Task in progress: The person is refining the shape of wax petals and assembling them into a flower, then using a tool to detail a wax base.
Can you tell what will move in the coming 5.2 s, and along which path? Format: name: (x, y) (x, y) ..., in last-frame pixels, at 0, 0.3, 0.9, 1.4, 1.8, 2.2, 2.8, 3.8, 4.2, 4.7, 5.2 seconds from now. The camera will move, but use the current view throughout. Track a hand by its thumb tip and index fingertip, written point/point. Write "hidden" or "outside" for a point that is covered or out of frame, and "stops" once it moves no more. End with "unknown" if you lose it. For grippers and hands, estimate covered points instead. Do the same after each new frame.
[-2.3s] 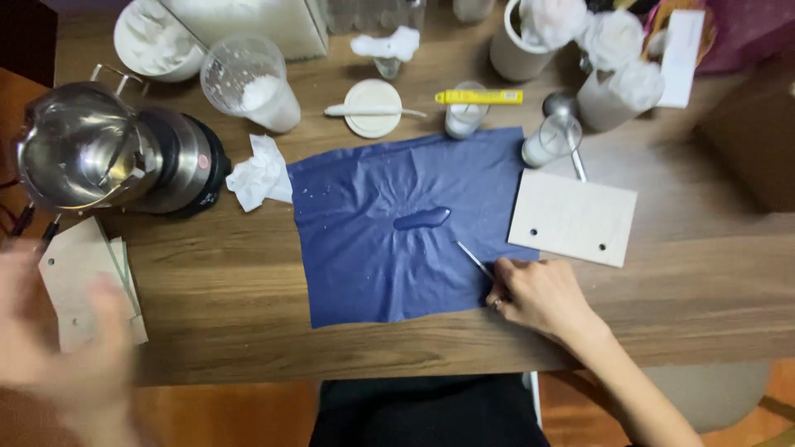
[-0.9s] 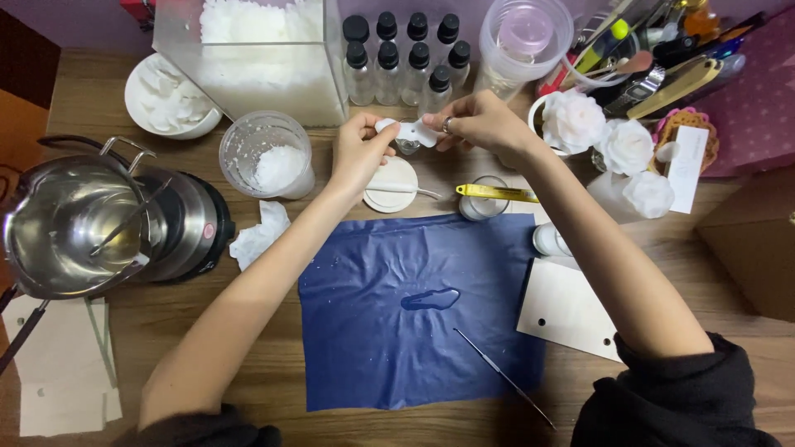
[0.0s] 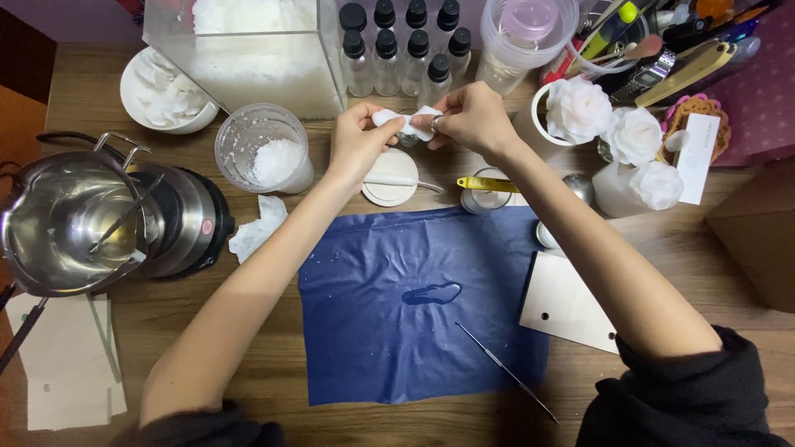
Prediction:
left hand: (404, 121)/(393, 118) (403, 119)/(395, 118) (401, 117)/(395, 120) (403, 117)/(394, 122) (404, 115)/(393, 120) (403, 116)/(394, 120) (405, 115)/(394, 121) (400, 113)/(398, 115) (398, 115)/(397, 116) (400, 107)/(395, 117) (394, 101)/(394, 105)
right hand: (422, 122)/(425, 124) (429, 126)/(424, 126) (413, 122)/(424, 128) (412, 120)/(425, 130) (413, 117)/(424, 129) (413, 118)/(426, 130) (410, 118)/(425, 132) (417, 112)/(430, 131) (418, 114)/(427, 129) (417, 111)/(435, 137) (429, 95)/(440, 126)

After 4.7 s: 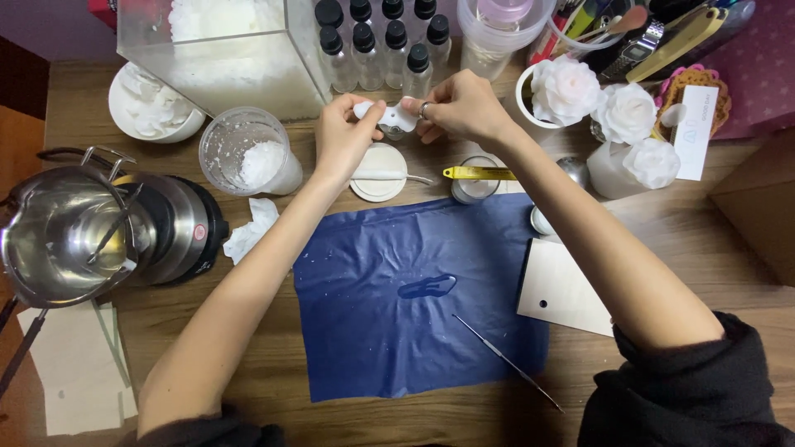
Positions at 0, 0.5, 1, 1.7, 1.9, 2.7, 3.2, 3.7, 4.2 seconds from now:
thin metal sculpting tool: (507, 361) (507, 361) (507, 361) (507, 361) (507, 361) (507, 361) (507, 361) (507, 361) (472, 334)
left hand: (382, 101)/(379, 111) (375, 95)/(377, 99) (384, 110)/(381, 112) (379, 107)/(378, 111) (379, 106)/(378, 112) (382, 106)/(379, 114) (375, 93)/(349, 76) (373, 291)/(373, 260) (343, 268)/(354, 263)
right hand: (399, 103)/(419, 129) (408, 86)/(423, 117) (402, 112)/(416, 125) (402, 113)/(416, 123) (402, 111)/(417, 125) (402, 111)/(416, 126) (415, 99)/(450, 126) (532, 304)/(535, 297) (474, 340)/(487, 337)

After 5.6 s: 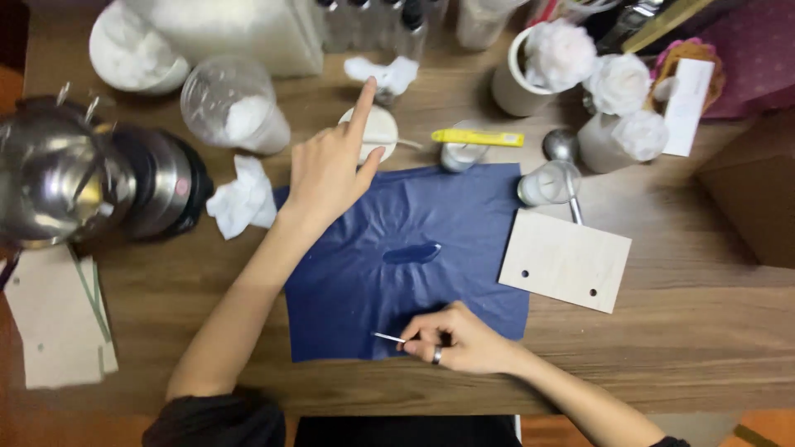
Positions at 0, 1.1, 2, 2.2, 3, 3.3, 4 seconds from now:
white taper candle: (375, 139) (367, 127) (376, 49) (377, 48) (383, 74) stops
left hand: (379, 150)/(371, 81) (359, 144)/(355, 125) (383, 46)/(377, 33) (382, 39)/(384, 34) (381, 72)/(375, 49) (377, 63)/(377, 49) (355, 59)/(362, 60)

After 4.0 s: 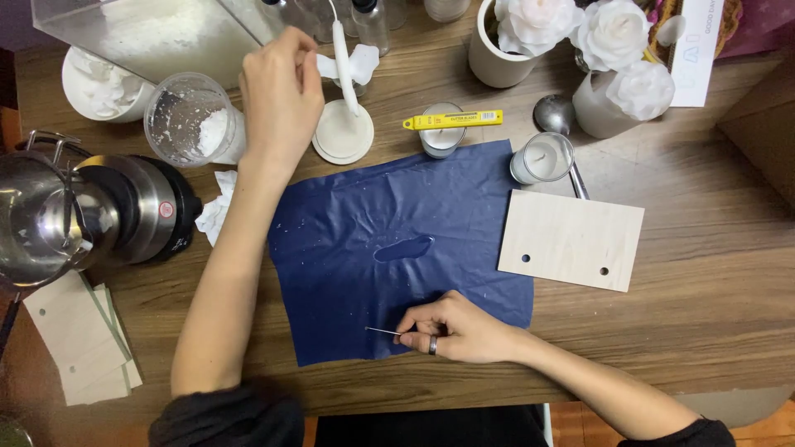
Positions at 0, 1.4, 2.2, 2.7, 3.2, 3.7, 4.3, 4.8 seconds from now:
thin metal sculpting tool: (422, 337) (439, 321) (396, 335) (412, 325) (415, 329) (412, 323) (292, 352) (409, 308)
left hand: (306, 55)/(312, 55) (320, 57)/(320, 79) (326, 61)/(321, 84) (357, 251)/(341, 250) (361, 260)/(359, 273) (354, 253)/(353, 260) (328, 247)/(332, 246) (375, 290)/(367, 296)
right hand: (401, 341)/(404, 347) (414, 322)/(400, 315) (391, 232)/(413, 236) (399, 343)/(411, 331) (399, 331)/(409, 327) (392, 323)/(403, 327) (447, 292)/(434, 273) (437, 310)/(419, 290)

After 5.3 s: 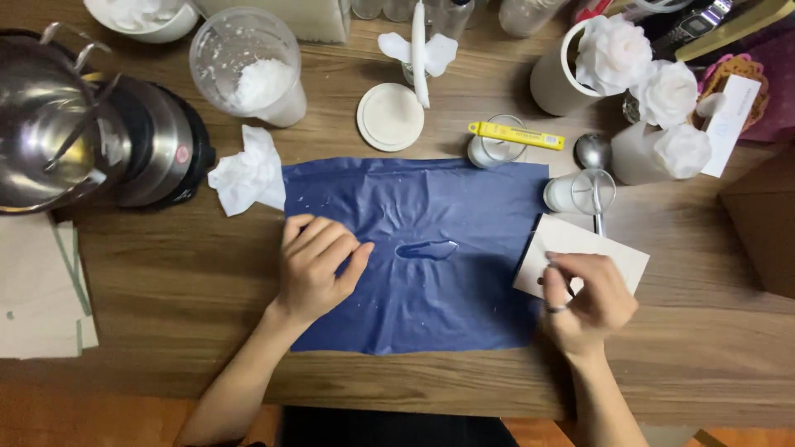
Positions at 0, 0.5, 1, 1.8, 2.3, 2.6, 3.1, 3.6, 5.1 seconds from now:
thin metal sculpting tool: (559, 279) (570, 262) (568, 286) (482, 321) (464, 274) (473, 271) (438, 280) (452, 264) (471, 299)
crumpled white tissue: (247, 174) (247, 174) (247, 174) (247, 174) (247, 174) (247, 174) (247, 174) (247, 174) (380, 274)
left hand: (372, 242)/(356, 260) (364, 231)/(349, 250) (368, 234)/(362, 247) (410, 291)/(410, 290) (384, 279)/(366, 282) (396, 271)/(378, 280) (365, 242)/(370, 256) (325, 210)/(326, 205) (366, 265)/(362, 272)
right hand: (545, 265)/(550, 259) (581, 247)/(592, 248) (569, 280)/(553, 275) (480, 316)/(445, 323) (584, 288)/(505, 283) (524, 274)/(506, 268) (471, 294)/(469, 297) (486, 277)/(489, 272) (476, 308)/(474, 301)

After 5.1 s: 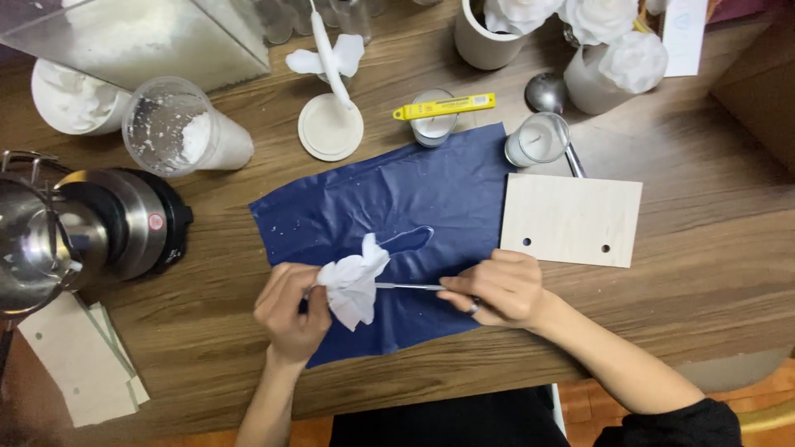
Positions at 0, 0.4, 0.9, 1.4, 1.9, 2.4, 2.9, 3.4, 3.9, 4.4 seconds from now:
thin metal sculpting tool: (422, 287) (418, 287) (435, 271) (397, 294) (379, 303) (398, 301) (377, 300) (383, 302) (354, 306) (300, 297)
crumpled white tissue: (353, 281) (350, 284) (369, 264) (345, 266) (260, 244) (263, 212) stops
pale pink wax rose: (519, 11) (519, 11) (519, 11) (519, 11) (519, 11) (519, 11) (519, 11) (519, 11) (519, 11) outside
left hand: (326, 278)/(331, 284) (318, 281)/(324, 298) (336, 261)/(341, 266) (307, 265)/(311, 267) (235, 272)/(235, 290) (263, 257)/(233, 227) (310, 281)/(333, 286) (322, 276)/(343, 285) (338, 282)/(364, 307) (298, 255)/(289, 292)
right hand: (442, 291)/(440, 285) (439, 290)/(445, 291) (467, 277)/(464, 269) (435, 304)/(439, 306) (428, 315)/(442, 321) (429, 330)/(417, 326) (419, 308)/(410, 319) (417, 318)/(418, 320) (529, 115)/(520, 122) (516, 8)/outside

